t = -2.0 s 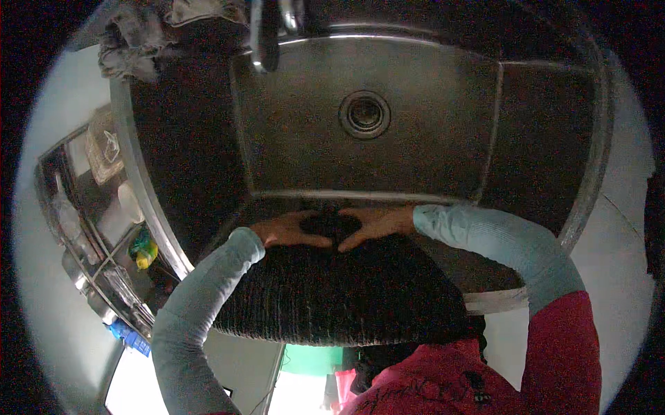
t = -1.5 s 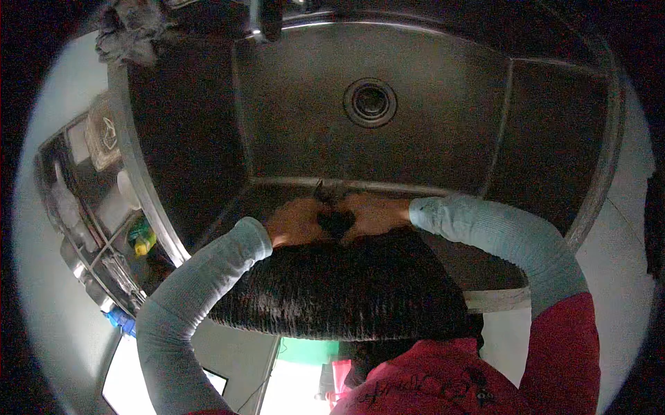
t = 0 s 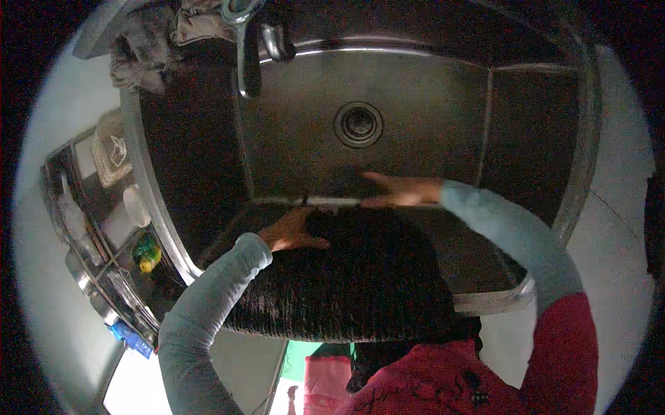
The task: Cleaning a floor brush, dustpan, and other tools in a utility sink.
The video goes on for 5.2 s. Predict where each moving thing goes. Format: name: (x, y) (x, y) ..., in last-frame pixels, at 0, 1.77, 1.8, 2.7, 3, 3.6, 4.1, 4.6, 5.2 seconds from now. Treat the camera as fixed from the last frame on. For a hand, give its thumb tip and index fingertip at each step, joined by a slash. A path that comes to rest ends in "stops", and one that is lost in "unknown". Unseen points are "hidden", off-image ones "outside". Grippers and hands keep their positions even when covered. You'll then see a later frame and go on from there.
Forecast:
wide floor brush with wooden handle: (332, 280) (331, 284) (332, 284) (309, 296) (294, 328) outside stops
left hand: (324, 245)/(322, 212) (321, 249)/(319, 214) (323, 250)/(322, 214) (259, 268)/(245, 237) (248, 287)/(237, 271) outside (365, 406)/(349, 409) (369, 380)/(364, 378) (361, 367)/(357, 361)
right hand: (363, 213)/(362, 186) (307, 228)/(300, 215) (309, 228)/(303, 214) (378, 250)/(378, 223) (352, 277)/(357, 250) (413, 280)/(395, 261) (464, 313)/(466, 291) (417, 353)/(432, 337) (464, 343)/(457, 318)

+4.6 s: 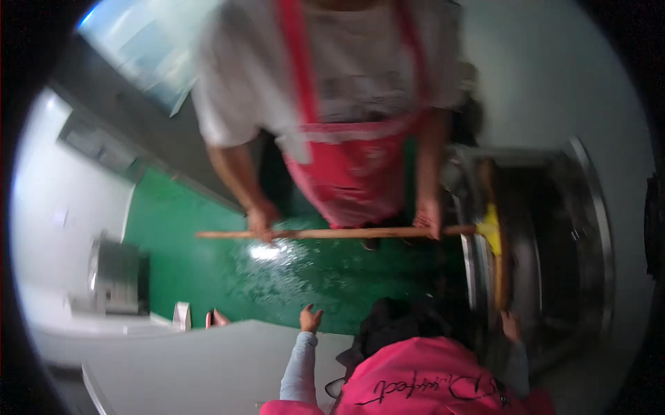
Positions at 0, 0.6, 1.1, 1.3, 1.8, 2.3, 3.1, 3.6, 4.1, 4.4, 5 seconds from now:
left hand: (323, 311)/(312, 305) (393, 292)/(387, 287) (400, 300)/(398, 301) (401, 297)/(398, 298) (381, 298)/(378, 299) (369, 309)/(365, 307) (362, 316)/(362, 315) (357, 315)/(357, 310) (369, 317)/(366, 317) (374, 313)/(371, 317) (375, 320)/(374, 320)
right hand: (504, 310)/(505, 318) (561, 295)/(556, 292) (612, 290)/(604, 271) (615, 293)/(608, 275) (595, 295)/(590, 287) (576, 301)/(572, 294) (576, 320)/(571, 314) (578, 319)/(574, 313) (577, 316)/(573, 311) (574, 317)/(570, 313) (574, 323)/(569, 318)

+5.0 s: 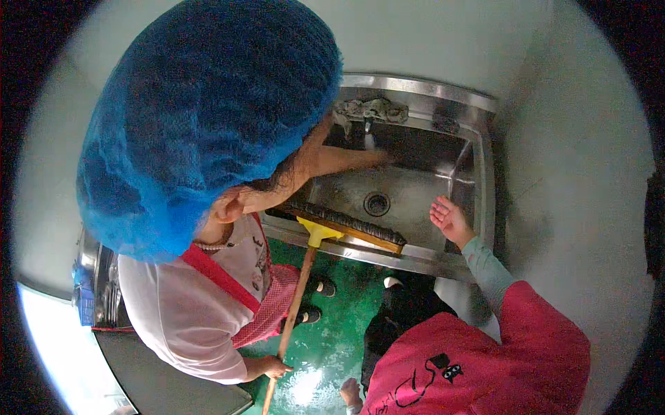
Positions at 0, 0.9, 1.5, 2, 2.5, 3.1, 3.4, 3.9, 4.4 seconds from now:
metal faucet lever: (369, 121) (369, 121) (369, 121) (369, 121) (369, 121) (369, 121) (369, 121) (363, 128) (358, 139)
left hand: (356, 383)/(356, 384) (345, 358)/(345, 354) (375, 210)/(373, 202) (373, 155)/(369, 151) (364, 154)/(363, 150) (366, 134)/(370, 140) (370, 145)/(373, 149) (342, 165)/(334, 160) (355, 214)/(351, 213)
right hand: (446, 197)/(439, 198) (451, 185)/(446, 185) (364, 139)/(362, 142) (376, 148)/(379, 151) (402, 149)/(400, 151) (367, 152)/(365, 153) (389, 127)/(384, 122) (367, 136)/(365, 127) (399, 201)/(399, 201)

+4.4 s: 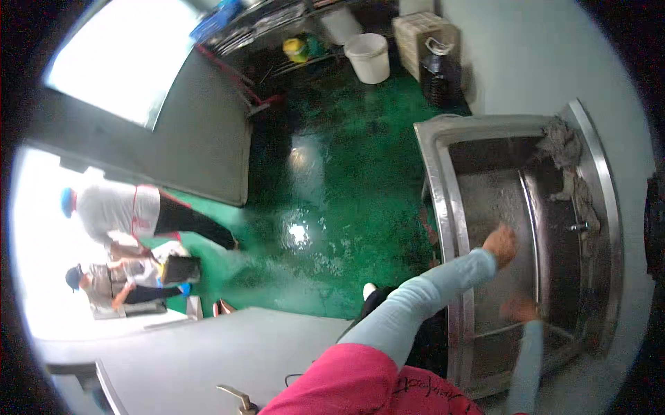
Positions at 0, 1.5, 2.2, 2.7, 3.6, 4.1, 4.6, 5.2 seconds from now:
left hand: (511, 253)/(509, 246) (290, 322)/(292, 328) (269, 328)/(273, 333) (272, 340)/(271, 343) (255, 355)/(254, 361) (209, 339)/(211, 341) (197, 338)/(200, 339) (188, 353)/(201, 363)
right hand: (528, 282)/(527, 280) (454, 301)/(472, 276) (469, 304)/(488, 278) (377, 219)/(390, 227) (279, 219)/(278, 217) (240, 236)/(242, 229) (203, 231)/(204, 230) (153, 289)/(155, 289)

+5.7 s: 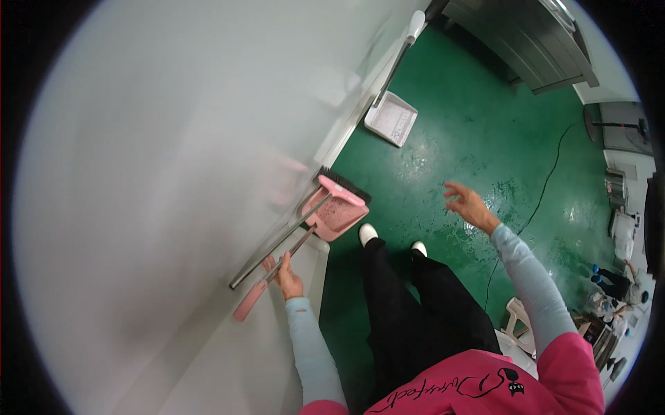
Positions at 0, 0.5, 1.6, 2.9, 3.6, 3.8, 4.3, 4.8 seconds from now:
pink broom with metal handle: (341, 190) (341, 203) (360, 313) outside outside outside outside outside
pink long-handled dustpan: (335, 215) (335, 218) (388, 358) outside outside outside outside outside
white long-handled dustpan: (392, 118) (385, 135) (390, 228) outside outside outside outside outside
left hand: (286, 259)/(265, 262) (282, 261)/(277, 259) outside outside unknown
right hand: (449, 205)/(447, 186) (391, 74)/(398, 68) (446, 259)/(445, 256) outside unknown

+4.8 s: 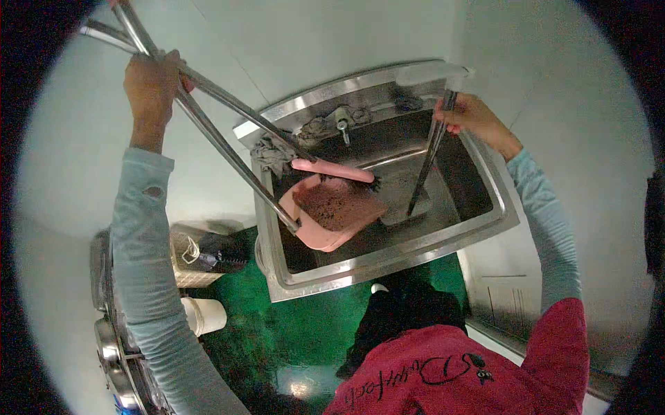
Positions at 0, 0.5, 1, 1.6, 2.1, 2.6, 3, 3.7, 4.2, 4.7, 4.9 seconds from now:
pink broom with metal handle: (334, 171) (338, 178) (327, 178) (291, 166) (275, 268) (268, 355) (268, 400) (339, 413) outside outside outside
pink long-handled dustpan: (331, 212) (351, 235) (358, 241) (329, 226) (329, 226) (329, 226) (329, 226) (329, 226) (329, 226) hidden hidden
white long-handled dustpan: (403, 199) (388, 181) (388, 181) (388, 181) (388, 181) (388, 181) (385, 205) (383, 252) (401, 241) hidden hidden
metal faucet lever: (343, 128) (343, 128) (337, 139) (336, 143) (332, 142) (330, 139) (330, 139) hidden hidden hidden hidden
left hand: (177, 52)/(177, 62) (211, 181)/(205, 181) (206, 229)/(203, 218) (65, 229)/(74, 230) unknown
right hand: (440, 115)/(442, 115) (413, 120)/(402, 112) (339, 146)/(332, 131) (343, 150)/(335, 141) (348, 148)/(329, 141) (407, 177)/(391, 162) (396, 198)/(398, 198) (417, 189)/(414, 191) (410, 182)/(410, 185) (419, 203)/(425, 205) (425, 204)/(431, 203)

